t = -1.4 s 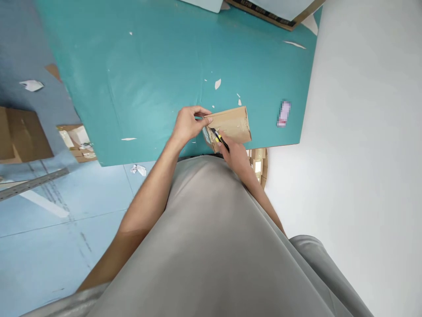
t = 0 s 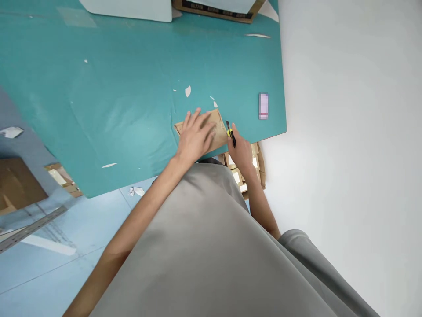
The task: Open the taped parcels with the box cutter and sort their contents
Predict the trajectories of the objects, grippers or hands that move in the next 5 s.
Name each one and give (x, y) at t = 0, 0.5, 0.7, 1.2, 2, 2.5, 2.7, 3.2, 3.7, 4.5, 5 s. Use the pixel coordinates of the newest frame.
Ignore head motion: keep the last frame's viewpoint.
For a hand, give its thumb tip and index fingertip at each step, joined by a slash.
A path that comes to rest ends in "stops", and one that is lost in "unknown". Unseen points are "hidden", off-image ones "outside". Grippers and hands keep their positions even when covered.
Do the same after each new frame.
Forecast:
black and yellow box cutter: (231, 134) (225, 132) (228, 139) (240, 133) (237, 126) stops
taped cardboard parcel: (203, 133) (203, 133) (204, 133) (202, 131) (202, 134) (201, 133) (203, 137) (220, 129) (191, 128) (189, 130) (182, 116)
left hand: (213, 135)/(217, 122) (220, 138)/(225, 125) (222, 138)/(225, 126) (218, 137)/(220, 123) (185, 148)/(179, 137) (183, 147)/(180, 137) (181, 147)/(179, 136) (191, 131)/(193, 136) (160, 129)/(160, 135) (174, 147)/(154, 133) (183, 149)/(191, 131)
right hand: (231, 138)/(231, 125) (229, 139)/(224, 124) (230, 145)/(228, 133) (239, 135)/(239, 123) (224, 131)/(217, 128) (225, 128)/(216, 122) (218, 130)/(215, 121) (245, 115)/(241, 114) (213, 121)/(210, 123) (207, 104)/(209, 105) (199, 97)/(199, 100)

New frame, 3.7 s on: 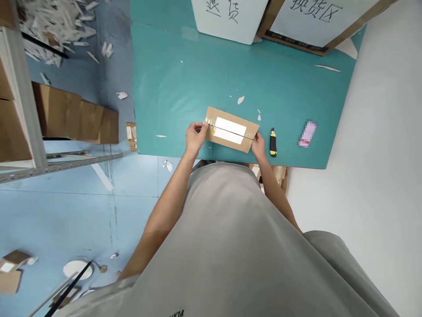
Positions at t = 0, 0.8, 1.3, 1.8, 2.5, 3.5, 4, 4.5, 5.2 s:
taped cardboard parcel: (230, 130) (228, 131) (227, 118) (222, 128) (225, 128) (226, 137) stops
black crossword book: hidden (228, 126) (228, 126) (228, 126) (228, 128) (230, 108) (225, 105) (212, 87) (168, 103)
white translucent wrapping sheet: hidden (228, 126) (228, 126) (228, 126) (228, 128) (230, 107) (223, 97) (241, 73) (192, 101)
left hand: (207, 123)/(204, 127) (210, 140)/(200, 124) (216, 145)/(229, 133) (212, 142)/(212, 129) (212, 122)/(216, 123) (200, 92)/(205, 91) (226, 102)/(233, 104) (208, 99)/(210, 95) (168, 99)/(190, 99)
right hand: (251, 131)/(247, 132) (252, 115)/(254, 116) (248, 107)/(247, 110) (239, 134)/(236, 127) (239, 131)/(237, 119) (257, 111)/(252, 113) (250, 102)/(247, 100) (300, 105)/(293, 107) (214, 95)/(217, 112)

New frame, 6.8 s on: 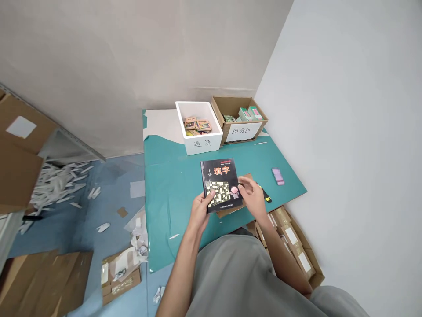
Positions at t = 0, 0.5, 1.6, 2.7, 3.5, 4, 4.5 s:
black crossword book: (222, 184) (239, 175) (261, 166) (263, 162) (265, 164) (268, 166) (259, 164)
left hand: (216, 189)/(218, 190) (233, 188)/(224, 175) (256, 169)/(247, 171) (263, 164)/(251, 163) (265, 168)/(256, 169) (267, 174)/(253, 168) (266, 175)/(257, 173)
right hand: (237, 184)/(237, 179) (244, 174)/(239, 175) (272, 160)/(263, 166) (274, 159)/(267, 156) (277, 162)/(266, 160) (277, 162)/(268, 167) (269, 169)/(260, 165)

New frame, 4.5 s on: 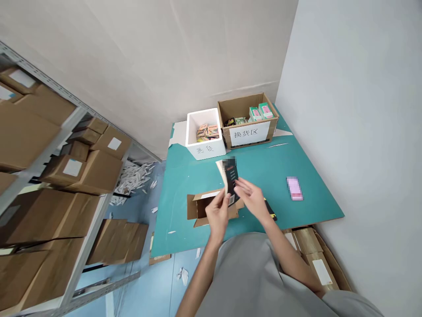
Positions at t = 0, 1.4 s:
black crossword book: (229, 180) (223, 190)
left hand: (230, 194)/(228, 189) (213, 194)/(212, 194)
right hand: (234, 187)/(236, 179) (237, 190)/(237, 191)

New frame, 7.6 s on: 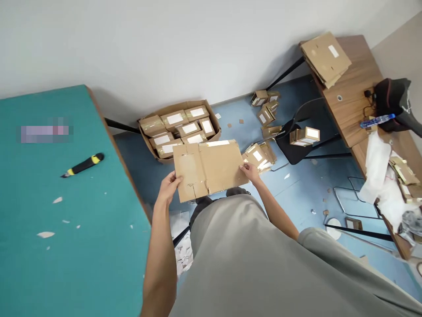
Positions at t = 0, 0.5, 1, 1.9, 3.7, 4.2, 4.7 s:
taped cardboard parcel: (210, 169) (247, 172) (257, 155) stops
taped cardboard parcel: (169, 149) (169, 149) (169, 149) (169, 149) (172, 151) (164, 139) (80, 192)
left hand: (183, 179)/(182, 172) (251, 173)/(250, 170) (267, 177)/(262, 175) (210, 160)/(207, 162) (166, 157)/(162, 158) (153, 147)/(147, 148) (53, 218)/(57, 222)
right hand: (239, 166)/(241, 167) (281, 164)/(280, 161) (286, 165)/(286, 163) (238, 156)/(237, 157) unknown

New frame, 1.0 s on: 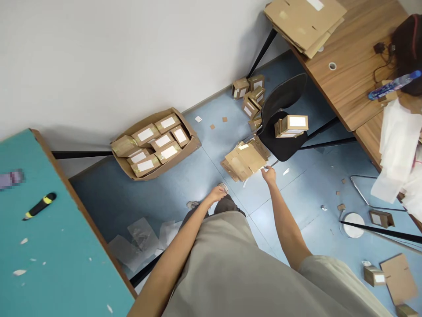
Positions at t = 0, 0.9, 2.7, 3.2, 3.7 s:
taped cardboard parcel: (145, 165) (145, 165) (148, 168) (116, 166) (2, 250)
left hand: (229, 192)/(224, 190) (150, 187)/(150, 188) (144, 175)/(142, 175) (102, 178)/(99, 178) outside
right hand: (262, 169)/(265, 166) (193, 172)/(197, 171) unknown

